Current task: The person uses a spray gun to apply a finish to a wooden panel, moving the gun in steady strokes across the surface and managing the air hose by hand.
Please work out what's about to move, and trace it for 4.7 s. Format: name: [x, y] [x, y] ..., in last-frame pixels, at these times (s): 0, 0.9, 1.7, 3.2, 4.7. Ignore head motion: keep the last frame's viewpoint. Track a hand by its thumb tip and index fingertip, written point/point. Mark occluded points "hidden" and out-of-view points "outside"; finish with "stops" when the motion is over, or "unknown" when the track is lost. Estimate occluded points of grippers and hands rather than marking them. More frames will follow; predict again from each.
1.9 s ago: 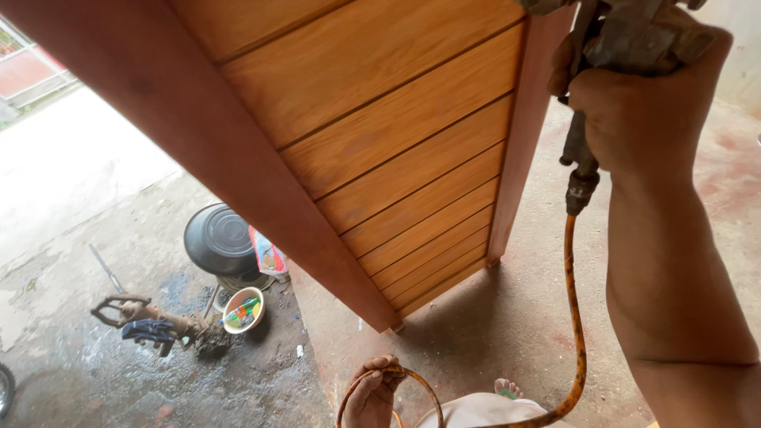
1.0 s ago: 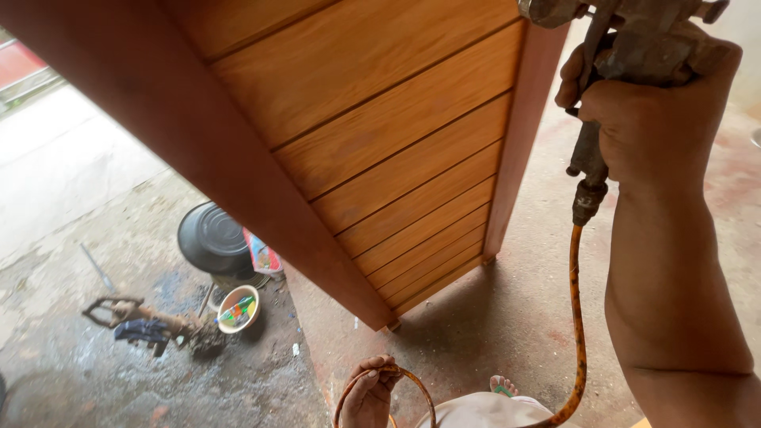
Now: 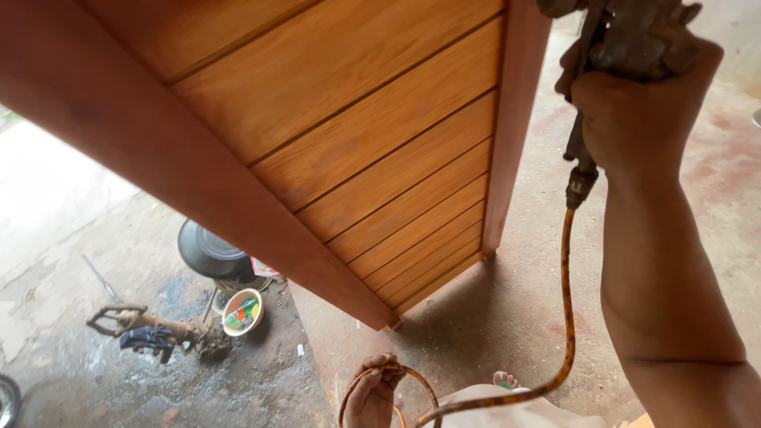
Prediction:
metal spray gun with paint cup: [630, 36] [470, 110] outside [366, 57] [488, 88]
orange coiled air hose: [423, 383] [393, 396] [430, 360] [370, 377] [384, 388]
left hand: [372, 373]/[382, 360] [346, 393]/[354, 377] [389, 352]/[397, 338] [326, 368]/[335, 354] [338, 375]/[347, 359]
right hand: [585, 76]/[614, 36] [452, 157]/[443, 141] [660, 29]/outside [372, 122]/[340, 72] [473, 143]/[457, 112]

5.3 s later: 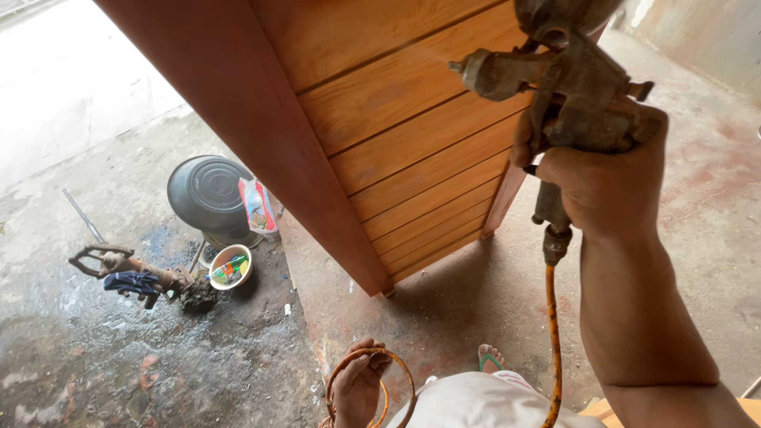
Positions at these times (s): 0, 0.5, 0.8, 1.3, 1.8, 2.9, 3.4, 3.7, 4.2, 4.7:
metal spray gun with paint cup: [577, 93] outside outside outside [688, 96] outside outside [754, 92] [642, 130] outside
orange coiled air hose: [407, 371] [427, 358] [445, 349] [453, 354] [440, 359] [464, 340] [474, 343] [465, 349] [440, 364] [450, 353]
left hand: [362, 358]/[370, 340] [387, 336]/[396, 322] [406, 328]/[414, 314] [412, 335]/[421, 320] [398, 349]/[406, 330] [426, 319]/[434, 304] [434, 325]/[442, 309] [423, 335]/[430, 317] [394, 352]/[402, 333] [407, 336]/[417, 319]
right hand: [544, 157]/[540, 107] [716, 102]/[742, 58] outside [709, 108]/[732, 82] [645, 147]/[645, 114] outside [743, 106]/[760, 87] [702, 129]/[708, 110] [618, 175]/[608, 138] [727, 133]/[744, 92]

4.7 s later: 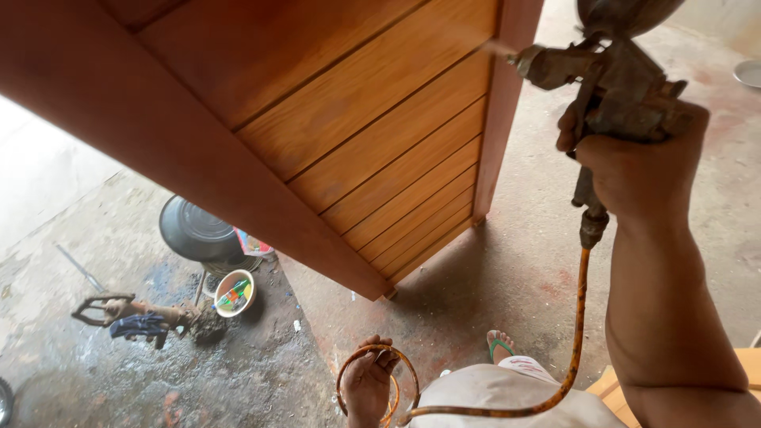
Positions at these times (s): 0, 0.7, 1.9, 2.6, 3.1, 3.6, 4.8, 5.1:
metal spray gun with paint cup: [621, 86] [681, 51] [501, 124] [626, 38] [678, 15] [655, 34] [400, 131] [512, 87]
orange coiled air hose: [411, 369] [438, 348] [412, 359] [431, 316] [439, 303] [422, 318] [367, 357] [385, 348]
left hand: [367, 357]/[376, 338] [393, 334]/[402, 316] [367, 356]/[374, 335] [390, 306]/[397, 289] [396, 290]/[404, 274] [380, 308]/[388, 289] [325, 349]/[332, 329] [341, 336]/[350, 317]
right hand: [586, 142]/[588, 102] [646, 84]/[647, 63] [492, 159]/[479, 139] [598, 70]/[599, 53] [651, 41]/[675, 2] [623, 56]/[616, 39] [404, 178]/[373, 141] [495, 131]/[482, 104]

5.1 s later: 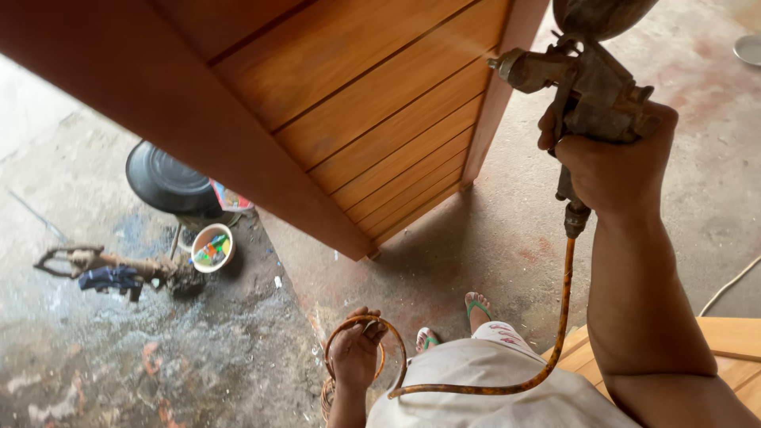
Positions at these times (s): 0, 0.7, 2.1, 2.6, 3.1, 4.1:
metal spray gun with paint cup: [594, 88] [730, 32] [550, 106] [694, 37] [691, 22] [523, 123]
orange coiled air hose: [400, 342] [440, 311] [410, 333] [438, 301] [439, 298] [413, 326]
left hand: [355, 329]/[363, 310] [396, 297]/[405, 279] [363, 328]/[370, 306] [395, 290]/[402, 273] [395, 286]/[403, 269] [366, 323]/[373, 301]
right hand: [564, 135]/[557, 105] [690, 71]/[704, 44] [540, 151]/[525, 105] [652, 78]/[655, 58] [660, 55]/[661, 32] [519, 162]/[500, 138]

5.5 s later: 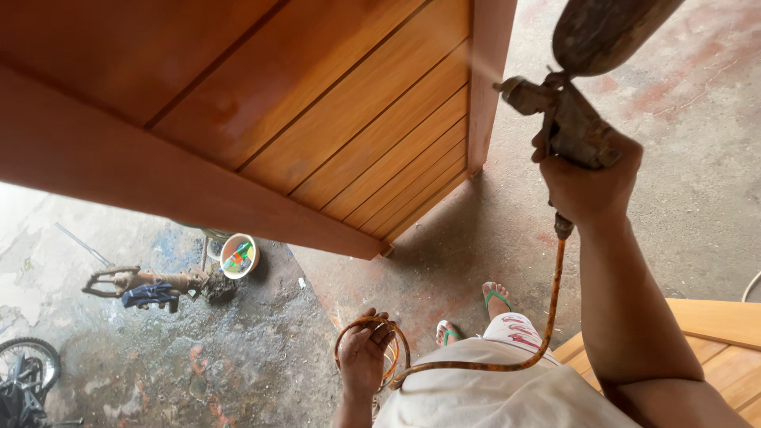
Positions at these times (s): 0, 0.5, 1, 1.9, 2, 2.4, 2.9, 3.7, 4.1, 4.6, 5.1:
metal spray gun with paint cup: [571, 117] [454, 187] [497, 167] [611, 101] [593, 111] [506, 154] [455, 186] [632, 77] [692, 79] [575, 121] [306, 282]
orange coiled air hose: [404, 341] [389, 361] [394, 356] [421, 336] [419, 337] [408, 344] [399, 350] [434, 323] [438, 315] [412, 336] [226, 409]
left hand: [364, 332]/[372, 310] [347, 356]/[355, 332] [352, 350]/[360, 327] [380, 324]/[389, 303] [378, 325]/[387, 305] [365, 337]/[373, 314] [358, 346]/[366, 322] [393, 310]/[401, 290] [392, 301]/[406, 285] [383, 327]/[393, 314] [320, 416]/[322, 418]
right hand: [548, 153]/[544, 125] [451, 221]/[433, 208] [484, 200]/[472, 183] [580, 129]/[582, 112] [562, 138]/[564, 119] [494, 181]/[485, 165] [457, 216]/[444, 203] [599, 110]/[604, 85] [648, 89]/[661, 58] [552, 184]/[543, 132] [324, 314]/[286, 274]

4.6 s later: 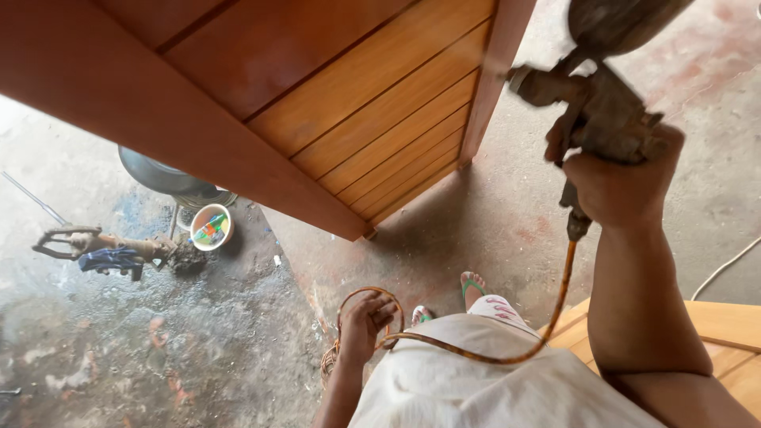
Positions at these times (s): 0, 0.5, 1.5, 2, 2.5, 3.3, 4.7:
metal spray gun with paint cup: [604, 105] [324, 242] [403, 107] [553, 48] [537, 70] [336, 156] [559, 88]
orange coiled air hose: [398, 314] [227, 367] [288, 279] [368, 248] [365, 252] [258, 291] [385, 253]
left hand: [372, 303]/[381, 292] [297, 391]/[298, 393] [321, 333]/[324, 331] [351, 317]/[352, 314] [348, 322]/[348, 319] [314, 357]/[316, 355] [354, 329]/[354, 326]
right hand: [573, 163]/[574, 113] [337, 276]/[306, 232] [396, 148]/[384, 108] [527, 83]/[527, 56] [513, 105]/[514, 78] [345, 186]/[319, 152] [534, 113]/[537, 87]

